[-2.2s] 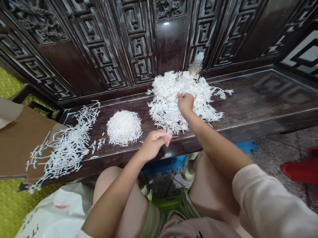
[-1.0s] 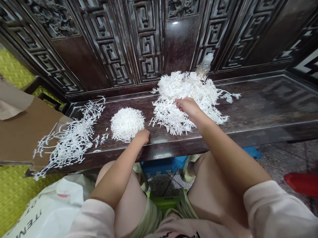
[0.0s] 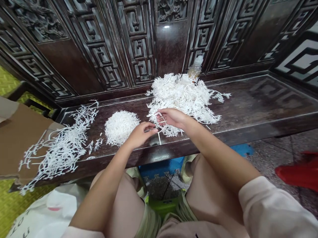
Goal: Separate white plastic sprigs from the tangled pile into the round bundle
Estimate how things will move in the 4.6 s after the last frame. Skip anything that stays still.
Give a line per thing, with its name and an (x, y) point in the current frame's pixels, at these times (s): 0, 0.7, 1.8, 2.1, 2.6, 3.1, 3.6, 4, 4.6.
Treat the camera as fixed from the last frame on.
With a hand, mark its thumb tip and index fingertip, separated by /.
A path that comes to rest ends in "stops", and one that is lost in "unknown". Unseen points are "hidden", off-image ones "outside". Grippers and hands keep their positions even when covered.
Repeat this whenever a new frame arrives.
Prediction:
bare white branched plastic stem: (159, 129) (147, 136) (135, 124) (68, 106) (88, 150) (92, 146) stops
left hand: (157, 130)/(156, 126) (154, 132)/(154, 135) (123, 120)/(125, 121) (78, 112)/(80, 110) (83, 143)/(78, 143) (81, 133)/(76, 136) (115, 115)/(118, 114) (140, 120)/(143, 121) (154, 113)/(158, 114)
right hand: (158, 111)/(158, 114) (166, 107)/(164, 107) (153, 121)/(150, 114) (157, 120)/(153, 113) (158, 117)/(155, 119) (162, 131)/(165, 124) (169, 118)/(167, 117) (173, 98)/(171, 102) (165, 127)/(165, 128)

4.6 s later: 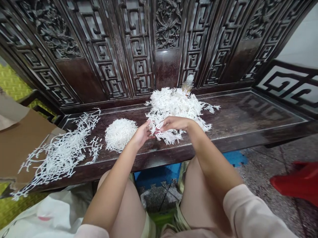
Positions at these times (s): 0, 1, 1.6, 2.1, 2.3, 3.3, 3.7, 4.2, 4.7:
leafy white plastic sprig: (156, 128) (145, 135) (147, 148) (149, 157) (146, 158) (148, 144) (150, 133) (155, 137) (157, 135)
left hand: (151, 120)/(155, 121) (138, 127)/(142, 124) (148, 139)/(151, 138) (158, 146)/(158, 148) (158, 147)/(157, 149) (139, 125)/(143, 131) (140, 123)/(145, 117) (147, 127)/(147, 128) (150, 124)/(148, 132)
right hand: (161, 132)/(161, 133) (153, 127)/(152, 126) (167, 110)/(167, 113) (176, 103)/(173, 105) (179, 102)/(176, 104) (146, 125)/(145, 129) (148, 125)/(148, 130) (151, 125)/(154, 126) (150, 124)/(149, 121)

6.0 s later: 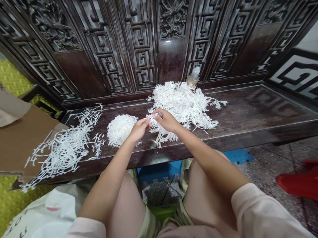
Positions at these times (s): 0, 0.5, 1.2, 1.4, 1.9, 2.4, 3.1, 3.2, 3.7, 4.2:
leafy white plastic sprig: (159, 132) (159, 121) (158, 132) (159, 131) (158, 132) (160, 134) (161, 134) (162, 133) (173, 127) (159, 135)
left hand: (150, 117)/(150, 126) (148, 118)/(148, 129) (124, 120)/(123, 127) (123, 123)/(118, 121) (122, 123)/(120, 123) (157, 127)/(155, 129) (157, 126)/(158, 132) (157, 125)/(157, 132) (145, 122)/(145, 127) (120, 122)/(119, 125)
right hand: (154, 116)/(152, 114) (165, 107)/(165, 112) (156, 121)/(154, 116) (154, 122)/(153, 113) (156, 120)/(158, 116) (158, 119)/(161, 117) (154, 118)/(158, 121) (154, 118)/(161, 120) (168, 109)/(170, 111) (155, 128)/(156, 120)

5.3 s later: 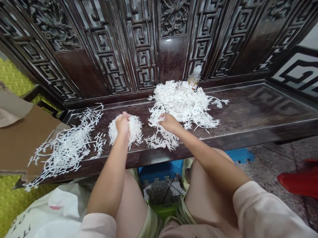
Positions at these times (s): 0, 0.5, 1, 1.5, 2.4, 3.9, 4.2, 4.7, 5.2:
left hand: (124, 113)/(132, 116) (127, 119)/(126, 123) (123, 118)/(126, 122) (131, 120)/(133, 121) (157, 126)/(155, 130) (120, 120)/(120, 121) (119, 122)/(117, 123) (159, 124)/(158, 128) (160, 127)/(155, 132)
right hand: (157, 122)/(158, 119) (154, 128)/(153, 121) (153, 128)/(152, 124) (154, 129)/(153, 124) (153, 129)/(153, 124) (154, 124)/(156, 120) (153, 125)/(156, 120) (158, 131)/(157, 130) (158, 130)/(158, 130)

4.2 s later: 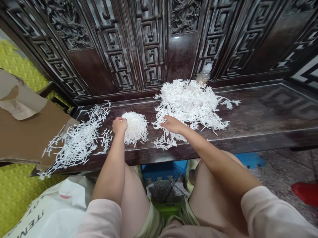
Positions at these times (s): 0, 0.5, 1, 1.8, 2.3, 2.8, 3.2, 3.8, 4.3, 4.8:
leafy white plastic sprig: (165, 136) (167, 137) (168, 138) (167, 136) (185, 136) (179, 135) (177, 136) (171, 137) (171, 137) (182, 134)
left hand: (125, 119)/(123, 120) (165, 123)/(164, 127) (166, 126)/(161, 131) (159, 115)/(156, 123) (126, 119)/(127, 124) (140, 114)/(135, 109) (163, 126)/(161, 127) (159, 120)/(162, 120) (162, 119)/(161, 127) unknown
right hand: (159, 123)/(162, 119) (164, 130)/(163, 129) (164, 129)/(164, 129) (161, 123)/(163, 126) (176, 122)/(181, 126) (168, 122)/(174, 127) (165, 122)/(173, 127) (164, 125)/(165, 130) (162, 125)/(168, 128) (177, 115)/(177, 120)

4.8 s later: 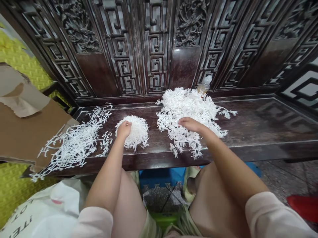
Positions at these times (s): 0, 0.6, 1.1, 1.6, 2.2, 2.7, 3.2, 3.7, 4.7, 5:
leafy white plastic sprig: (183, 140) (174, 143) (170, 140) (158, 145) (174, 139) (170, 138) (163, 141) (166, 146) (169, 147) (168, 147)
right hand: (179, 122)/(179, 126) (161, 126)/(162, 130) (162, 122)/(162, 128) (150, 116)/(148, 123) (167, 112)/(168, 115) (165, 118)/(168, 124) (161, 122)/(162, 130) (164, 118)/(167, 127) (166, 124)/(168, 132) (166, 125)/(167, 132)

